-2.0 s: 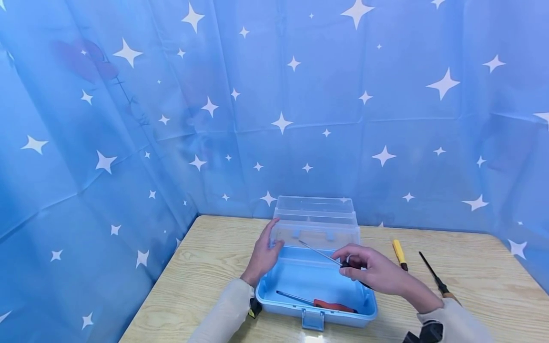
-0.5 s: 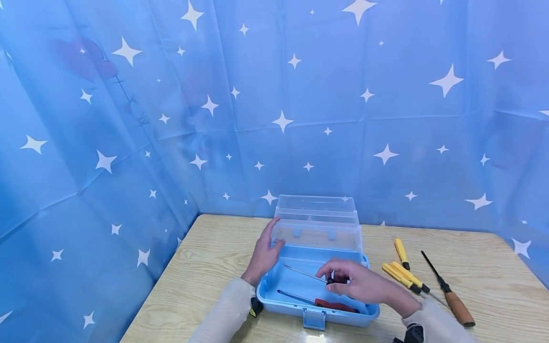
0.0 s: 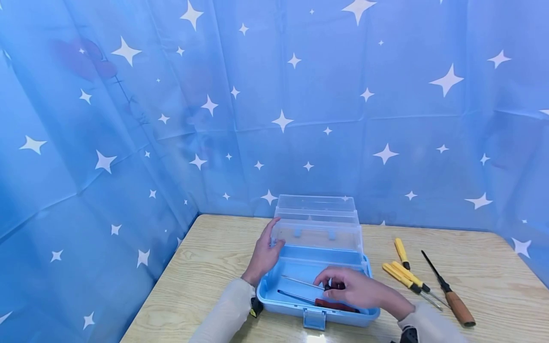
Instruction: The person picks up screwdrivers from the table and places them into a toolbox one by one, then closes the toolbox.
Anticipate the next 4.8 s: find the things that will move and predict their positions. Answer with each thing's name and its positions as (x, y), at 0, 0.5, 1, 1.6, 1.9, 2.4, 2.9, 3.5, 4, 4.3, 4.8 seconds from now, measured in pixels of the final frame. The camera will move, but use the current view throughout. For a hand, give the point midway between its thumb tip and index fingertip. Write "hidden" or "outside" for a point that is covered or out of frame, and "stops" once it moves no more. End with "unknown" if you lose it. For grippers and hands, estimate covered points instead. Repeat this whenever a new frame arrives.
black-handled screwdriver: (327, 288) (327, 292) (326, 294) stops
right hand: (326, 290) (326, 293) (324, 295) (324, 294) (324, 294) (327, 296) (327, 296) (327, 295) (330, 295) (332, 295) (339, 294)

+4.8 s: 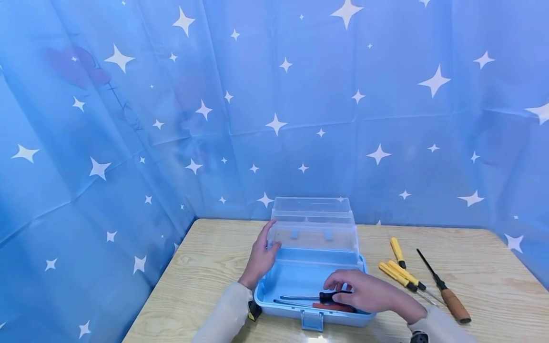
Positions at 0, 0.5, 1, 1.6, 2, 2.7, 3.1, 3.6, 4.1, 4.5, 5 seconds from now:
right hand: (335, 294) (349, 291) (366, 286) (386, 277) (404, 267) (431, 261) (442, 265) (449, 271) (449, 273) (446, 276) (445, 278)

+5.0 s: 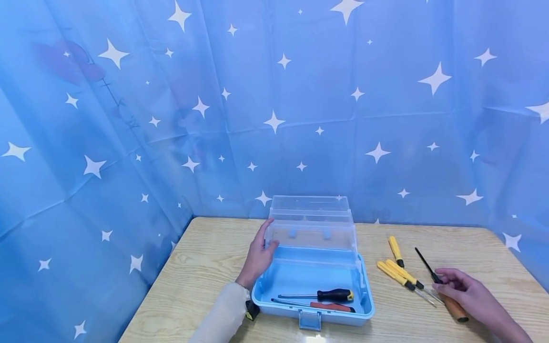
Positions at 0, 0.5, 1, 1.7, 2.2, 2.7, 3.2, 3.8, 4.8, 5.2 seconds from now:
wooden-handled screwdriver: (440, 284) (440, 284) (440, 284) (445, 282) (448, 279) (449, 277) (447, 271) (438, 268) (419, 261) (412, 257)
right hand: (443, 277) (441, 277) (440, 277) (449, 276) (452, 273) (454, 274) (453, 268) (445, 263) (423, 256) (418, 252)

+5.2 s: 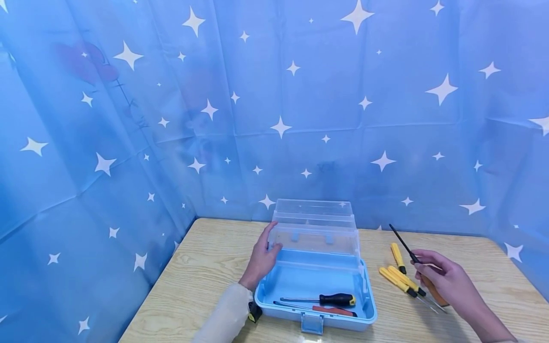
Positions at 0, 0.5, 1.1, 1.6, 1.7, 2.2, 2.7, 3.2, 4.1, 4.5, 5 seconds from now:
wooden-handled screwdriver: (416, 262) (411, 260) (399, 256) (389, 254) (387, 253) (374, 255) (360, 260) (346, 265) (324, 276) (320, 282) (319, 287)
right hand: (421, 258) (415, 255) (404, 252) (392, 250) (391, 250) (378, 253) (364, 258) (350, 265) (327, 276) (322, 282) (319, 287)

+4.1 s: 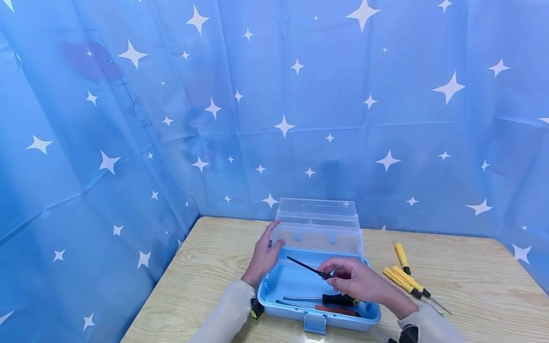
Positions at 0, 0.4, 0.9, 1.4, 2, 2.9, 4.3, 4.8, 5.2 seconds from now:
wooden-handled screwdriver: (328, 276) (324, 282) (322, 287) (321, 291) (323, 294) (323, 296) (324, 301) stops
right hand: (330, 277) (326, 282) (322, 287) (321, 293) (323, 296) (323, 298) (324, 297) stops

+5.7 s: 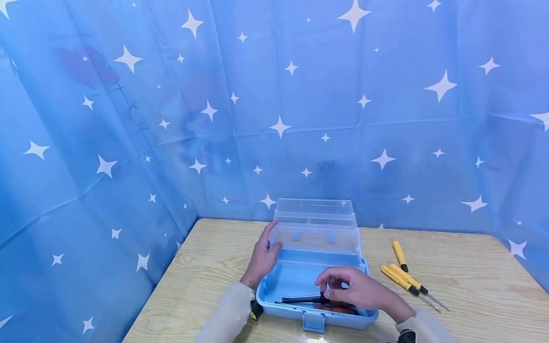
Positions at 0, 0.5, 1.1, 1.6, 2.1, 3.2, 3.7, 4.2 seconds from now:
right hand: (329, 289) (339, 283) (361, 269) (384, 252) (394, 238) (407, 240) (407, 246) (404, 248)

